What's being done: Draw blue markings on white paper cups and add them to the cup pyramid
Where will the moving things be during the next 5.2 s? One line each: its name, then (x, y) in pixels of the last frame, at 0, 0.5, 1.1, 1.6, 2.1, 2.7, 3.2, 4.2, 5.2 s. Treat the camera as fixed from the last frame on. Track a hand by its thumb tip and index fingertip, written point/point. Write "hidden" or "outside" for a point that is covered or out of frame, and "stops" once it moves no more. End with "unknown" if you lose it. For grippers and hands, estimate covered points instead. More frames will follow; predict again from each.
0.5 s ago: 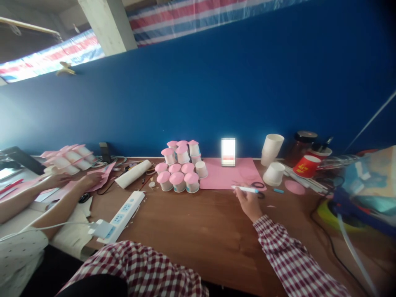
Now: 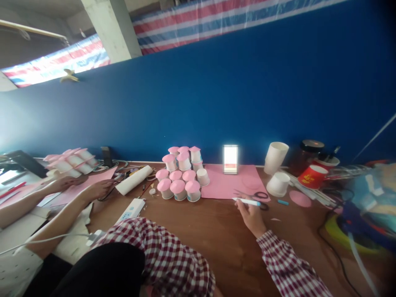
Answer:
white marker with blue end: (247, 201) (247, 203) (254, 203) (249, 203) (253, 203) (282, 198) (269, 206) (278, 223) (250, 206)
small blue marker cap: (283, 202) (283, 202) (283, 202) (283, 202) (283, 202) hidden hidden hidden (241, 201)
right hand: (238, 199)/(236, 199) (238, 201)/(236, 200) (244, 197)/(242, 194) (239, 198)/(238, 194) (243, 193)/(241, 191) (272, 192)/(274, 184) (264, 202)/(261, 192) (284, 225)/(273, 211) (246, 204)/(243, 199)

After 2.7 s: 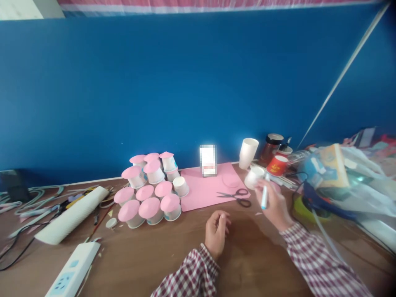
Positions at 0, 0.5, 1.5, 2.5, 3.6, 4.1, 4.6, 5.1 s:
white marker with blue end: (265, 194) (254, 205) (264, 218) (238, 210) (238, 204) (237, 200) (233, 203) (234, 204)
small blue marker cap: hidden hidden hidden (228, 206) (213, 204) (213, 204) (214, 206) (216, 208)
left hand: (225, 213)/(229, 217) (228, 215)/(231, 219) (234, 221)/(236, 221) (226, 216)/(221, 204) (210, 203)/(210, 203) (209, 202)/(210, 203) (211, 203)/(212, 206) (214, 205)/(214, 210)
right hand: (256, 190)/(255, 181) (250, 202)/(245, 191) (269, 220)/(257, 208) (233, 209)/(230, 204) (232, 200)/(225, 194) (233, 195)/(231, 201) (224, 201)/(223, 204) (224, 201)/(225, 207)

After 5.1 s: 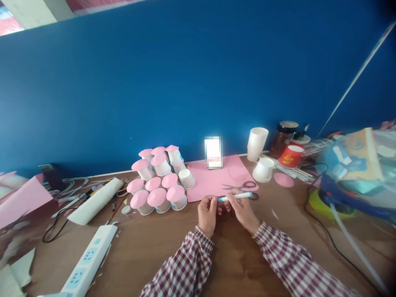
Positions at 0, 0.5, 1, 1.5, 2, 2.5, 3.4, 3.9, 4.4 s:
white marker with blue end: (238, 196) (237, 195) (236, 193) (237, 193) (233, 195) (235, 193) (236, 192) (267, 185) (237, 204)
small blue marker cap: (220, 200) (223, 204) (223, 208) (223, 207) (219, 210) (221, 211) (224, 211) (236, 224) (224, 210)
left hand: (217, 197)/(217, 201) (220, 197)/(220, 198) (223, 200)/(223, 202) (223, 200)/(223, 200) (227, 203)/(224, 198) (227, 204)/(229, 210) (229, 206)/(230, 207) (235, 217)/(236, 227) (224, 208)/(228, 199)
right hand: (228, 193)/(228, 200) (227, 193)/(228, 199) (229, 195)/(226, 198) (229, 194)/(228, 198) (226, 197)/(227, 201) (229, 195)/(230, 202) (230, 194)/(231, 200) (256, 183)/(251, 191) (225, 204)/(228, 199)

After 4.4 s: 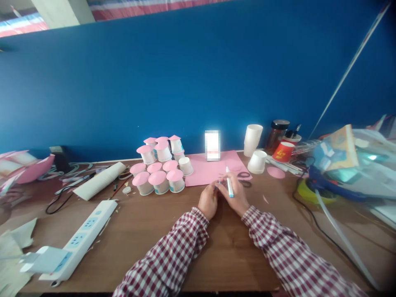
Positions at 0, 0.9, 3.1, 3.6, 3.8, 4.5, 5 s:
white marker with blue end: (230, 183) (271, 179) (173, 177) (170, 179) (170, 180) (227, 164) (228, 170)
small blue marker cap: (218, 183) hidden (265, 184) stops
white paper cup with pink roof: (176, 180) (176, 180) (171, 189) (171, 190) (171, 190) (217, 175) (215, 179)
right hand: (219, 183)/(223, 179) (266, 180)/(265, 173) (169, 199)/(164, 172) (170, 198)/(162, 176) (169, 196)/(160, 179) (217, 177)/(221, 158) (215, 186)/(222, 163)

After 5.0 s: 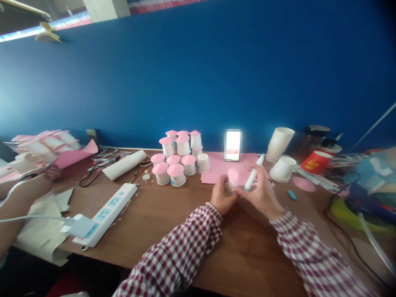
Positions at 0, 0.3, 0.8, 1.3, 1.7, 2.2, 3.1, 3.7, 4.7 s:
white marker with blue end: (254, 172) (262, 181) (250, 183) (259, 186) (259, 189) (259, 188) (257, 187) stops
left hand: (239, 191)/(231, 176) (231, 180)/(227, 175) (228, 179)/(231, 173) (229, 178)/(230, 174) (231, 180)/(230, 175) (233, 180)/(230, 176) stops
right hand: (237, 187)/(248, 164) (252, 177)/(253, 172) (238, 184)/(242, 175) (249, 183)/(243, 178) (245, 183)/(244, 179) (245, 182)/(244, 180) stops

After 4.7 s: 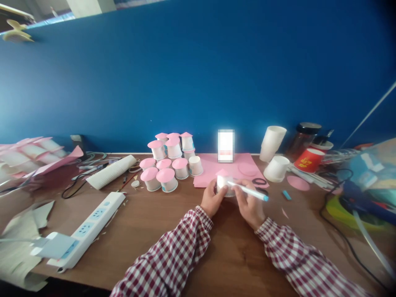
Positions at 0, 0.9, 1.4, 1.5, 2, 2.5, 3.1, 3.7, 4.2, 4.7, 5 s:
white paper cup with pink roof: (225, 182) (224, 180) (220, 177) (219, 178) (218, 178) (219, 177) (223, 179) stops
left hand: (227, 185)/(225, 180) (226, 184)/(223, 180) (220, 180)/(224, 179) (219, 180)/(223, 178) (223, 184)/(220, 177) (223, 183)/(220, 177) (227, 184)/(225, 179) stops

